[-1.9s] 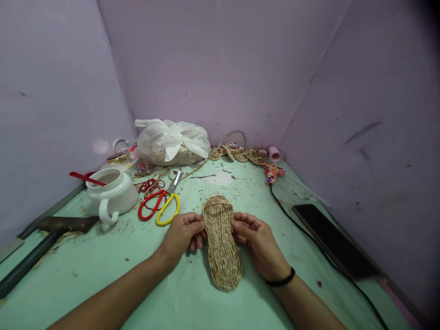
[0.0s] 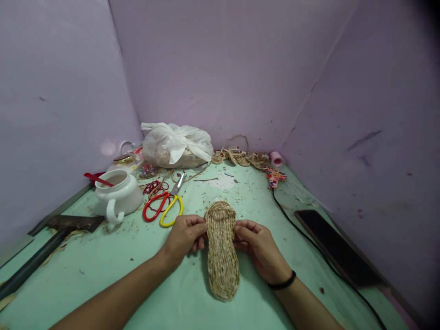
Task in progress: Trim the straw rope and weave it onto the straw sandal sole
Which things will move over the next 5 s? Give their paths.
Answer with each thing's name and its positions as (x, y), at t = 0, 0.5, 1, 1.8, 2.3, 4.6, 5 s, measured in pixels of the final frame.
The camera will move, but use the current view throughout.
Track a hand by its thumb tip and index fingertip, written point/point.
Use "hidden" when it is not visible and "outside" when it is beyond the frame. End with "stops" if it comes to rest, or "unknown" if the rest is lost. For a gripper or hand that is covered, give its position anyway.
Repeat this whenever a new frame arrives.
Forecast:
woven straw sandal sole: (222, 250) (201, 261) (218, 233) (219, 238) (222, 241) (217, 230) (206, 225)
left hand: (209, 225)/(209, 234) (206, 234)/(212, 238) (214, 218)/(219, 221) (212, 224)/(215, 228) (219, 227)/(216, 229) (209, 219)/(209, 227) (200, 214)/(205, 218)
right hand: (232, 227)/(234, 227) (244, 218)/(242, 218) (222, 224)/(223, 218) (219, 228)/(221, 227) (220, 231)/(220, 228) unknown

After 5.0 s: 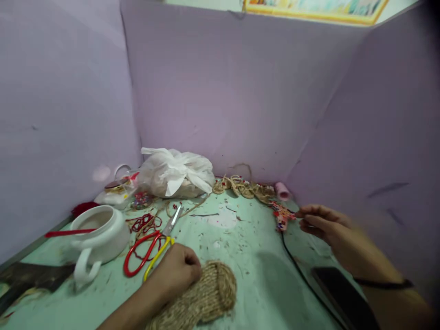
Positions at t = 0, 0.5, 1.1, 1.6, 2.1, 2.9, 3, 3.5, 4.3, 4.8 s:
woven straw sandal sole: (197, 298) (205, 316) (213, 286) (213, 286) (213, 286) (213, 286) (213, 286) (210, 317) outside outside
length of straw rope: (195, 205) (195, 205) (195, 205) (172, 206) (240, 198) (255, 239) (248, 238) (242, 224) (246, 232) (246, 233)
red and yellow scissors: (154, 246) (154, 246) (155, 252) (152, 255) (138, 255) (144, 255) stops
crumpled white tissue: (175, 184) (175, 184) (175, 184) (175, 184) (175, 211) (177, 214) stops
left hand: (191, 271)/(196, 277) (200, 271)/(200, 282) (147, 247)/(155, 236) (145, 253)/(156, 238) (168, 233)/(170, 236) (227, 241)/(216, 256) (230, 243)/(221, 258) (210, 269)/(211, 277) (209, 281)/(212, 277) (209, 283)/(213, 279)
right hand: (292, 214)/(293, 211) (268, 250)/(269, 247) (214, 209)/(212, 210) (168, 200)/(168, 206) (250, 191)/(247, 199) (276, 251)/(271, 239) (261, 253)/(253, 238) (234, 256)/(224, 247) (228, 277)/(214, 277) (225, 282)/(217, 284)

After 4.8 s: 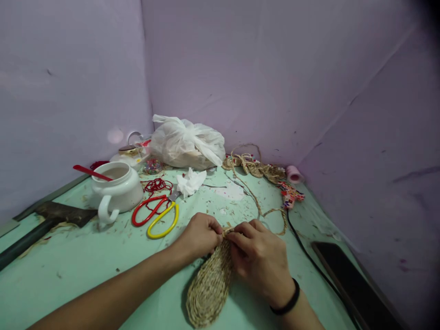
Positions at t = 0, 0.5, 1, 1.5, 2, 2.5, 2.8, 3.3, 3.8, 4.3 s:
woven straw sandal sole: (214, 278) (221, 279) (221, 279) (221, 284) (217, 275) (215, 273) (214, 272) (214, 274) (223, 255) (230, 273)
length of straw rope: (258, 206) (257, 204) (260, 207) (263, 214) (263, 215) (264, 214) (263, 214) (264, 213) (261, 208) (257, 207)
left hand: (218, 241)/(223, 238) (222, 242)/(227, 239) (225, 238)/(229, 240) (225, 242)/(230, 244) (226, 235)/(231, 242) (222, 235)/(223, 236) (218, 230)/(221, 229) (224, 239)/(225, 241) (218, 221)/(216, 224) (220, 230)/(231, 222)
right hand: (234, 242)/(226, 242) (236, 236)/(230, 229) (235, 237)/(230, 233) (236, 243)/(231, 240) (236, 240)/(232, 235) (238, 244)/(230, 235) (240, 244)/(231, 234) (236, 241)/(234, 216) (246, 237)/(243, 228) (240, 242)/(234, 223)

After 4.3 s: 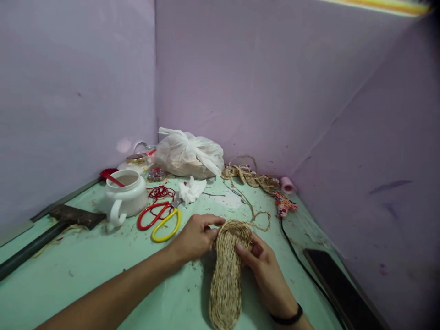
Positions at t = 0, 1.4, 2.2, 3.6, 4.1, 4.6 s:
woven straw sandal sole: (229, 272) (235, 270) (234, 270) (229, 263) (227, 267) (228, 261)
length of straw rope: (252, 214) (254, 216) (257, 217) (258, 216) (256, 217) (252, 225)
left hand: (220, 234)/(230, 227) (220, 242)/(234, 228) (223, 241)/(236, 230) (226, 234)/(223, 223) (227, 236)/(224, 228) (222, 231)/(218, 224)
right hand: (238, 244)/(233, 228) (244, 240)/(241, 227) (240, 242)/(237, 229) (251, 243)/(248, 236) (258, 230)/(254, 229) (250, 244)/(249, 247)

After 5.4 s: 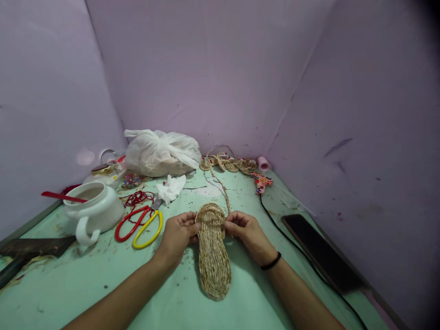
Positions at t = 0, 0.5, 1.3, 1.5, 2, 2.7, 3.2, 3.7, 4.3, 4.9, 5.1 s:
woven straw sandal sole: (213, 250) (214, 257) (210, 261) (210, 261) (212, 257) (210, 258) (212, 259) (219, 257) (217, 257) (222, 260) (216, 259)
length of straw rope: (228, 209) (228, 212) (225, 211) (225, 211) (225, 209) (225, 209) (222, 209) (223, 211) (221, 211) (220, 211) (217, 212)
left hand: (206, 224)/(202, 217) (201, 226)/(200, 215) (203, 222)/(207, 227) (204, 220)/(204, 228) (200, 220)/(205, 216) (199, 216)/(203, 225) (184, 232)/(194, 223) (194, 244)/(211, 221) (193, 236)/(203, 221) (201, 236)/(212, 239) (201, 236)/(212, 233)
right hand: (224, 223)/(228, 224) (223, 227)/(229, 227) (218, 230)/(221, 229) (216, 229)/(220, 229) (214, 225)/(215, 224) (213, 225)/(214, 226) (215, 225)/(216, 225) (226, 224)/(228, 223) (227, 227)/(229, 229) (239, 218)/(235, 203) (230, 228)/(225, 217)

